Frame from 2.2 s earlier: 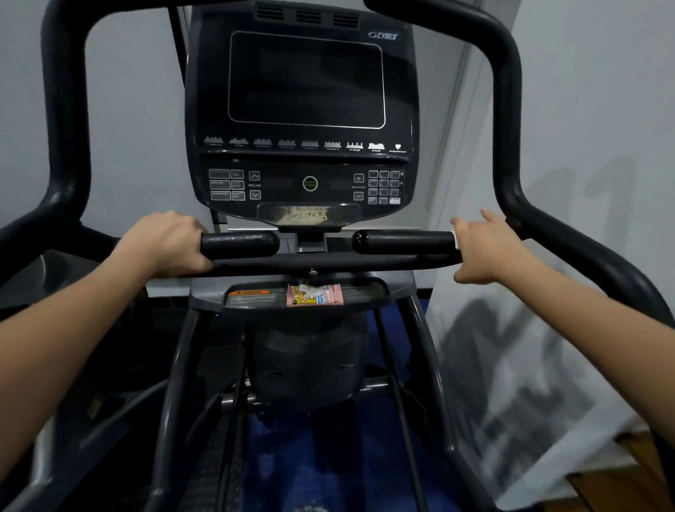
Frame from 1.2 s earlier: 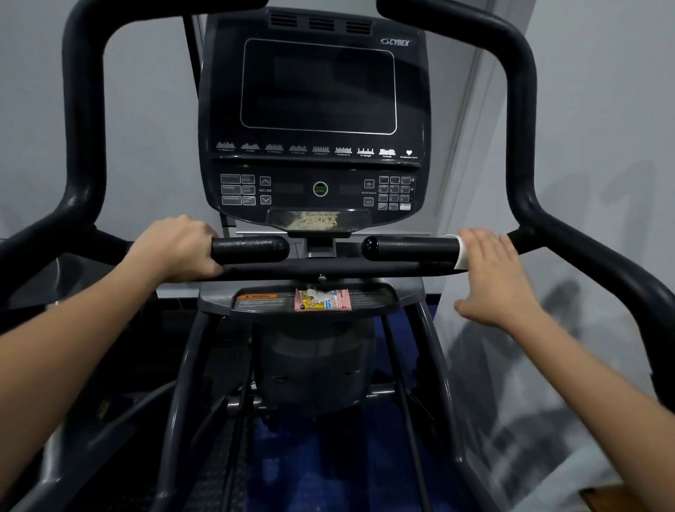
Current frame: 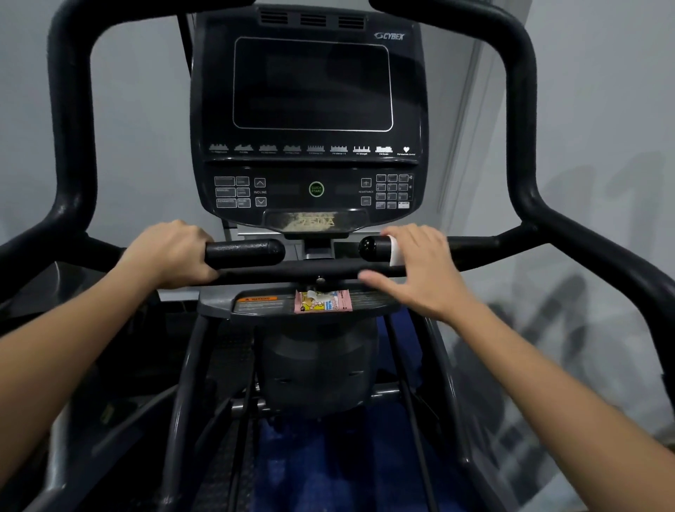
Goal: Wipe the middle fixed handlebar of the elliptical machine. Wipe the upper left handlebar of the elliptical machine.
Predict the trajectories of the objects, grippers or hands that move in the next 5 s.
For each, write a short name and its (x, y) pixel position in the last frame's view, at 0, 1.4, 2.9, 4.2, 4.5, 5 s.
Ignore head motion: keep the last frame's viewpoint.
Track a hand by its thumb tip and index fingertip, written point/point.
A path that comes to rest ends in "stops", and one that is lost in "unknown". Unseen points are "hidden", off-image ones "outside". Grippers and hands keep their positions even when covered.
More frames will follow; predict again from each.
white cleaning wipe: (397, 250) (441, 249) (405, 243) (281, 213) (200, 222) (209, 216)
left hand: (220, 271)/(197, 267) (218, 270)/(200, 266) (215, 270)/(199, 266) (98, 243)/(104, 219) (53, 267)/(27, 240) (57, 267)/(42, 244)
right hand: (367, 267)/(383, 241) (449, 286)/(437, 239) (404, 284)/(412, 248) (278, 184)/(286, 213) (198, 216)/(201, 241) (224, 207)/(202, 202)

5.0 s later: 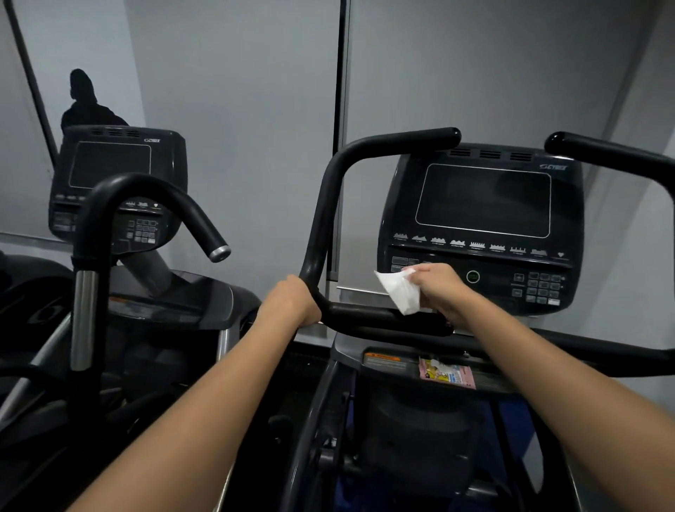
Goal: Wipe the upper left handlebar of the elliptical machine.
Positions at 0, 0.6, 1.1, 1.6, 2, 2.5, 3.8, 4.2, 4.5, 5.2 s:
white cleaning wipe: (401, 289) (386, 294) (380, 284) (408, 286) (367, 315) (348, 308) (398, 319) (332, 313) (406, 319) (384, 317)
left hand: (305, 310)/(292, 292) (311, 314)/(294, 285) (381, 276)/(368, 269) (337, 282)/(342, 274) (303, 317)/(287, 315) (299, 313)/(294, 318) (311, 302)/(303, 295) (319, 302)/(304, 296) (323, 295)/(306, 290) (325, 292)/(309, 293)
right hand: (414, 284)/(397, 278) (395, 288)/(389, 277) (391, 278)/(379, 262) (432, 281)/(419, 264) (365, 326)/(363, 299) (342, 315)/(354, 306) (402, 324)/(398, 306) (338, 318)/(333, 303) (405, 321)/(407, 310) (383, 315)/(386, 309)

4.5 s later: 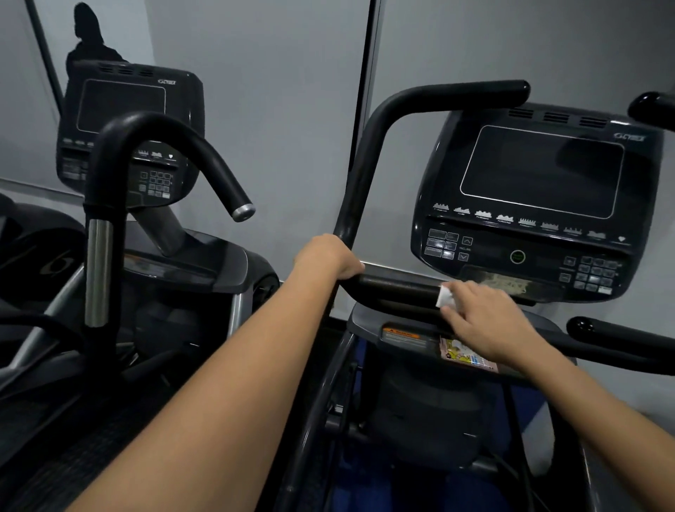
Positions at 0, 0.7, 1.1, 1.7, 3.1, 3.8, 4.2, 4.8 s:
white cleaning wipe: (445, 298) (419, 294) (359, 277) (390, 285) (426, 285) (436, 300) (368, 288) (377, 291)
left hand: (354, 266)/(334, 259) (357, 262)/(338, 262) stops
right hand: (445, 300)/(445, 288) (420, 292)/(421, 285) (353, 297)/(362, 278) (387, 320)/(402, 287) (431, 311)/(437, 299) (440, 297)/(431, 280) (374, 294)/(372, 278) (381, 298)/(383, 283)

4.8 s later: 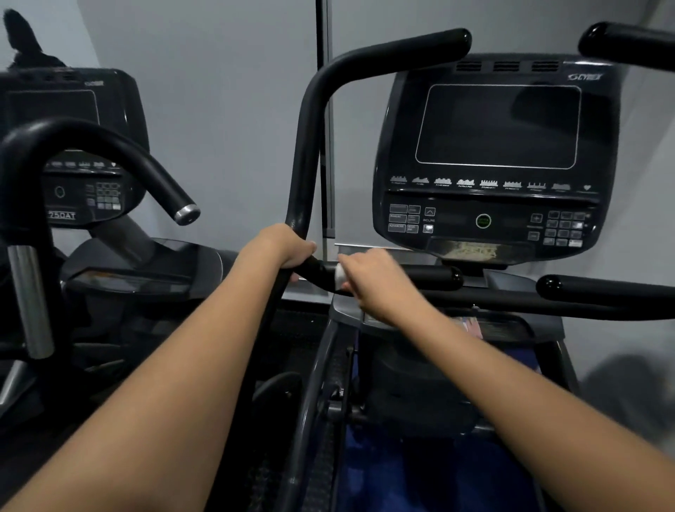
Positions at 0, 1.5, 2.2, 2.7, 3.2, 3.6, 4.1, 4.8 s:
white cleaning wipe: (341, 277) (375, 276) (417, 277) (369, 268) (364, 275) (372, 272) (342, 274) (356, 275)
right hand: (346, 284)/(346, 268) (370, 284)/(371, 262) (413, 289)/(411, 265) (360, 268)/(382, 279) (360, 285)/(366, 269) (367, 282)/(383, 269) (339, 284)/(347, 268) (354, 283)/(362, 269)

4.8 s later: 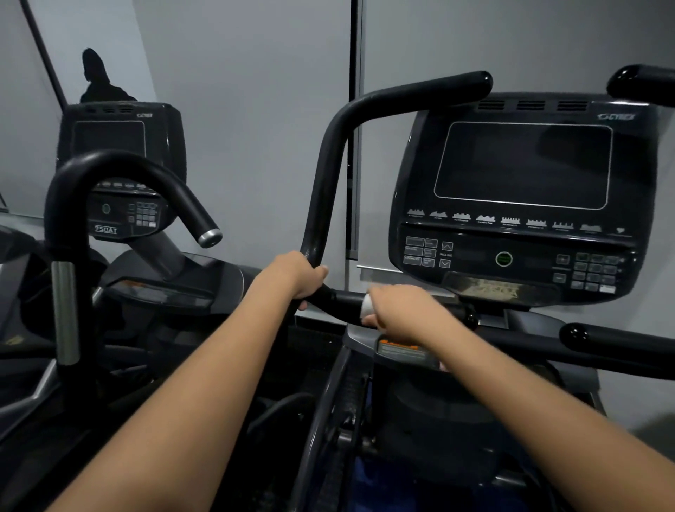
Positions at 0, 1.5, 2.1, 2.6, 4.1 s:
white cleaning wipe: (367, 307) (413, 88) (424, 102) (402, 97) hidden
left hand: (322, 268)/(304, 280) (352, 138)/(340, 134) (343, 148)/(345, 142) (344, 147)/(345, 139) (341, 150)/(341, 158)
right hand: (364, 315)/(374, 301) (409, 88)/(420, 95) (429, 103)/(427, 87) (403, 107)/(400, 86) (441, 71)/(436, 88)

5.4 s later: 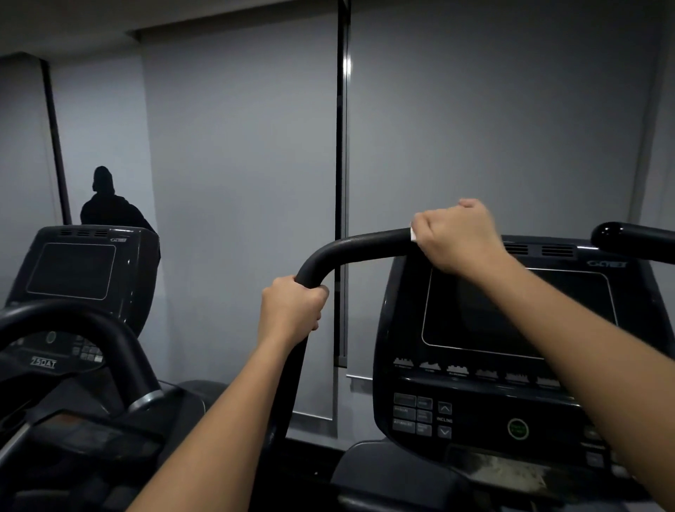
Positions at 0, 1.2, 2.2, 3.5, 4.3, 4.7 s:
white cleaning wipe: (413, 234) (376, 239) hidden (353, 245) (346, 244) (331, 270)
left hand: (314, 294)/(314, 301) (314, 294)/(314, 302) (314, 292)/(313, 301) (315, 292)/(315, 301) (316, 293)/(315, 300) (303, 390)/(294, 396)
right hand: (422, 216)/(425, 233) (384, 246)/(385, 239) (394, 215)/(397, 230) (366, 227)/(372, 243) (355, 224)/(361, 243) (305, 265)/(304, 262)

